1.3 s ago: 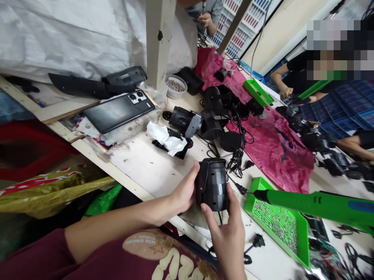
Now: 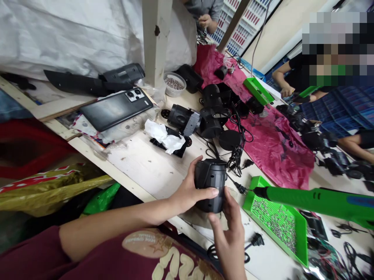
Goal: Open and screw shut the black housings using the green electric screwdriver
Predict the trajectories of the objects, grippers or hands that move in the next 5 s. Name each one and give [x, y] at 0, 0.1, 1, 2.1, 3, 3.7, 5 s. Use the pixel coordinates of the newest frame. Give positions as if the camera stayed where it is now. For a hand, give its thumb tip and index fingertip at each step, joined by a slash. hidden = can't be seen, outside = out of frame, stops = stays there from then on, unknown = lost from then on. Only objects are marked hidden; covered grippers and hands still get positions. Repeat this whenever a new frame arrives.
black housing with power cord: [210, 185] [212, 186] [237, 217] [230, 211] [230, 210] [229, 202] [213, 174]
left hand: [217, 190]/[203, 158] [219, 195]/[206, 158] [224, 244]/[235, 188] [227, 235]/[233, 190] [227, 231]/[230, 191] [230, 227]/[233, 185] [205, 162]/[217, 172]
right hand: [209, 211]/[224, 191] [222, 210]/[230, 192] [250, 245]/[250, 197] [257, 248]/[231, 189] [229, 175]/[227, 191] [248, 177]/[224, 182] [217, 211]/[211, 221]

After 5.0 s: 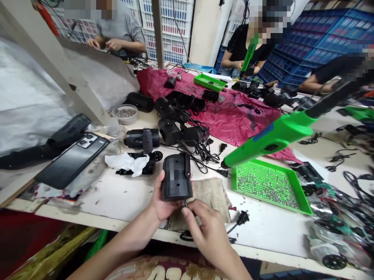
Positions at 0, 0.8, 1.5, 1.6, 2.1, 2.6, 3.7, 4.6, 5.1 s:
black housing with power cord: [177, 177] [178, 177] [195, 190] [197, 192] [200, 192] [200, 194] [202, 195] [192, 192] [184, 197]
left hand: [165, 170]/[187, 172] [166, 177]/[181, 171] [201, 212]/[192, 181] [203, 215]/[193, 182] [204, 212]/[196, 179] [206, 213]/[196, 182] [208, 217]/[201, 182] [188, 196]/[187, 171] [189, 212]/[191, 179]
right hand: [186, 209]/[186, 221] [197, 202]/[196, 195] [211, 202]/[209, 169] [214, 197]/[206, 168] [224, 183]/[207, 162] [233, 164]/[201, 163] [234, 163]/[200, 163] [196, 200]/[199, 178] [184, 211]/[192, 181]

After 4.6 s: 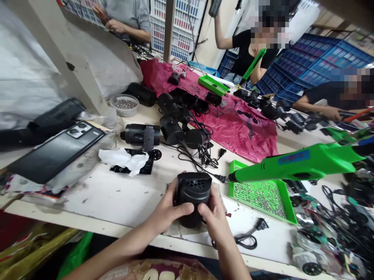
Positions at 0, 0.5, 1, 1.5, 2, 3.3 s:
black housing with power cord: [193, 198] [186, 204] [182, 205] [178, 211] [183, 206] [177, 195]
green electric screwdriver: [295, 164] [295, 164] [295, 164] [295, 164] [295, 164] [321, 217]
left hand: [192, 203]/[189, 175] [193, 221]/[196, 186] [186, 187]/[188, 179] [165, 230]/[178, 185] [159, 221]/[173, 166] [179, 193]/[179, 184]
right hand: [197, 208]/[200, 183] [185, 219]/[194, 187] [174, 228]/[195, 178] [169, 244]/[195, 184] [183, 228]/[197, 184] [326, 210]/[275, 174]

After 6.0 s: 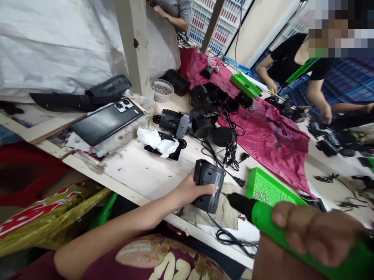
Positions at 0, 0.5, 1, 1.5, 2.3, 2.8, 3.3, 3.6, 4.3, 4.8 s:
black housing with power cord: [208, 186] [208, 181] [205, 183] [208, 183] [191, 173] [195, 173] [198, 179] [197, 179] [186, 169] [205, 190]
green electric screwdriver: [293, 223] [283, 244] [314, 250] [338, 255] [342, 245] [368, 252] outside [362, 246] [357, 248] [353, 228]
left hand: [217, 190]/[210, 175] [218, 186]/[211, 173] [214, 181]/[207, 171] [216, 182]/[208, 172] [185, 161]/[207, 171] [189, 162]/[202, 170] [200, 174]/[200, 168] [203, 176]/[197, 164] [182, 157]/[202, 164] [207, 185]/[204, 173]

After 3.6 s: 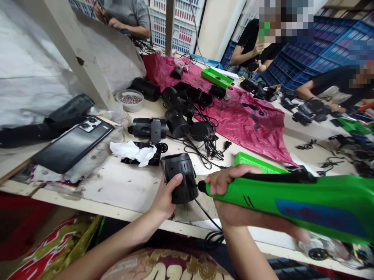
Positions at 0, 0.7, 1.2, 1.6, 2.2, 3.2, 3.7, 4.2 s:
black housing with power cord: [180, 178] [168, 172] [189, 187] [199, 190] [200, 194] [201, 202] [125, 276] outside
green electric screwdriver: [289, 202] [298, 205] [304, 186] [303, 190] [303, 189] [264, 153] stops
left hand: [183, 174]/[179, 163] [159, 161]/[183, 162] [187, 182]/[187, 170] [207, 208]/[189, 168] [208, 216]/[189, 170] [194, 227]/[189, 178] outside outside
right hand: [267, 194]/[234, 178] [357, 236]/[272, 174] [322, 216]/[269, 164] [331, 212]/[276, 165] [318, 207]/[275, 167] [189, 215]/[210, 191] unknown

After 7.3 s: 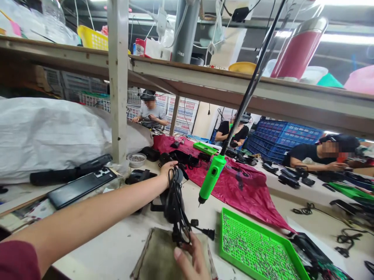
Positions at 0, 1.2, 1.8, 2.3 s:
black housing with power cord: [169, 205] [181, 233] [177, 218] [185, 219]
black housing with power cord: [175, 175] [174, 185] [181, 192] [184, 192]
left hand: [177, 157]/[177, 156] [193, 221]/[206, 216] [187, 172]/[187, 175] [190, 156]/[189, 156]
right hand: [180, 242]/[186, 232] [251, 227]/[249, 230] [238, 241]/[238, 243] [235, 249]/[236, 250]

